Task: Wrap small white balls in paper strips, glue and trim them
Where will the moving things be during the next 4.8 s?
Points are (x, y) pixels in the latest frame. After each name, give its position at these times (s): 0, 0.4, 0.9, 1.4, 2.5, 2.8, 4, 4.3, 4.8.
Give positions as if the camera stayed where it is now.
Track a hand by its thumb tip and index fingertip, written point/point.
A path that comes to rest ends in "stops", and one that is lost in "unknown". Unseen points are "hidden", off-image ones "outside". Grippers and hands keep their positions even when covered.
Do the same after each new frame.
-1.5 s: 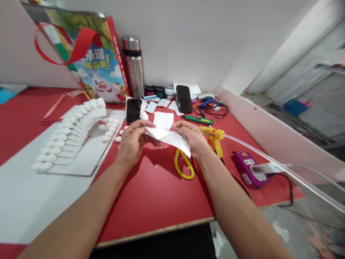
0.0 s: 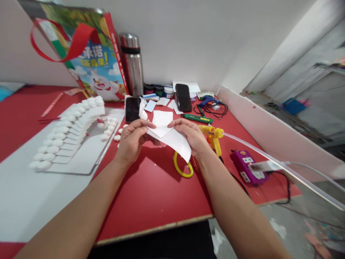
white tissue paper piece: (172, 140) (170, 141) (171, 140) (174, 153) (188, 153) (187, 153) (185, 160) (185, 160) (162, 140)
left hand: (149, 127)/(155, 127) (157, 132)/(156, 119) (152, 131)/(155, 129) (157, 139)/(159, 144) (167, 142)/(162, 151) (164, 145)/(163, 149) (163, 144)/(159, 148) (162, 139)/(159, 147) (160, 138)/(158, 145)
right hand: (174, 128)/(170, 126) (165, 133)/(169, 129) (172, 138)/(169, 133) (164, 130)/(160, 135) (166, 141)/(168, 148) (167, 141)/(175, 145) (166, 143)/(169, 147) (165, 140)/(170, 146) (164, 142)/(163, 146)

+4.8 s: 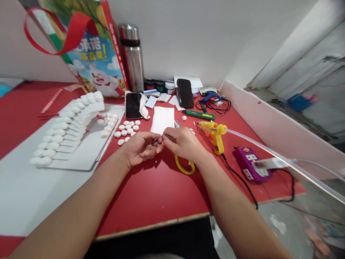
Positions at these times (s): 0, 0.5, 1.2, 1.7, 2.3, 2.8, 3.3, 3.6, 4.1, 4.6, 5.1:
white tissue paper piece: (163, 137) (186, 159) (180, 151) (179, 152) (180, 152) (174, 145) (177, 146) (178, 148) (178, 146) (180, 151) (178, 148)
left hand: (161, 135)/(159, 142) (166, 136)/(163, 143) (163, 134)/(161, 139) (156, 137)/(160, 137) (165, 131)/(171, 131) (162, 130)/(167, 132) (161, 129)/(166, 132) (162, 131)/(166, 135) (162, 130)/(167, 134) (163, 132)/(167, 137) (163, 131)/(164, 138)
right hand: (166, 138)/(164, 143) (167, 136)/(171, 144) (167, 134)/(169, 141) (165, 131)/(171, 140) (165, 130)/(169, 138) (168, 122)/(167, 131) (164, 128)/(166, 131) (163, 132)/(168, 132) stops

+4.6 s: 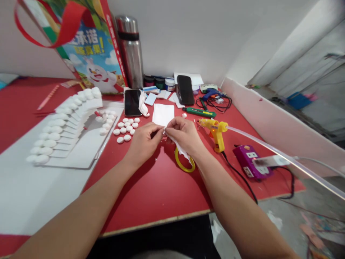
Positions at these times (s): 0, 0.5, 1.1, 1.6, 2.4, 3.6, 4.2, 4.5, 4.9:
white tissue paper piece: (180, 148) (178, 146) (175, 146) (175, 141) (176, 144) (176, 152) (168, 130) (165, 129) (170, 129)
left hand: (163, 130)/(167, 134) (163, 129)/(164, 135) (164, 128)/(168, 131) (160, 124)/(164, 127) (160, 125)/(165, 128) (162, 128)/(165, 131) (165, 127)/(169, 127) (164, 126)/(168, 127) (160, 124)/(164, 125)
right hand: (164, 130)/(168, 129) (164, 129)/(168, 129) (165, 126)/(168, 127) (167, 116)/(168, 125) (166, 120)/(160, 129) (164, 127)/(166, 131) stops

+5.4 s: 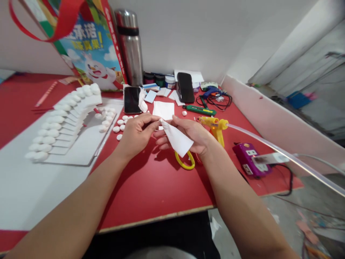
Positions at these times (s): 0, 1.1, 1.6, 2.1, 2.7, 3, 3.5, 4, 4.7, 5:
white tissue paper piece: (177, 139) (172, 143) (177, 141) (173, 142) (177, 141) (165, 123) (166, 123) (177, 131) (163, 123) (179, 130)
right hand: (172, 117)/(161, 125) (163, 122)/(163, 130) (164, 121)/(164, 126) (161, 119)/(163, 125) (163, 120)/(164, 126) (164, 122)/(168, 134) (166, 121)/(164, 131) (172, 113)/(164, 125) (165, 124)/(162, 127) (176, 109)/(162, 124)

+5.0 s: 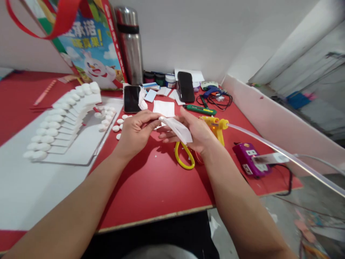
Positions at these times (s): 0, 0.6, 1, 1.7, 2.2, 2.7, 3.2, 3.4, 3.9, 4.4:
white tissue paper piece: (178, 129) (180, 134) (175, 136) (163, 123) (163, 120) (168, 135) (174, 132) (174, 130) (162, 121) (166, 121)
right hand: (176, 108)/(162, 124) (168, 122)/(164, 126) (162, 122)/(166, 132) (165, 121)/(172, 134) (164, 122)/(166, 132) (165, 118)/(166, 132) (167, 116)/(160, 123) (166, 115)/(162, 124) (162, 120)/(166, 130) (166, 118)/(167, 128)

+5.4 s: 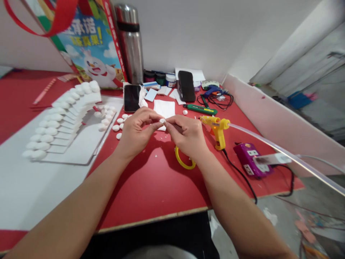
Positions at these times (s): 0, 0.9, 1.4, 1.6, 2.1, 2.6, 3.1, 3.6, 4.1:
white tissue paper piece: (163, 122) (163, 122) (164, 122) (163, 120) (165, 120) (165, 122) (166, 122) (173, 126) (164, 119)
right hand: (164, 123)/(163, 128) (163, 124)/(162, 129) (166, 123)/(164, 128) (164, 121)/(162, 127) (164, 120)/(163, 128) (165, 122)/(164, 128) (166, 116)/(165, 127) (168, 117)/(167, 125) (165, 120)/(164, 126)

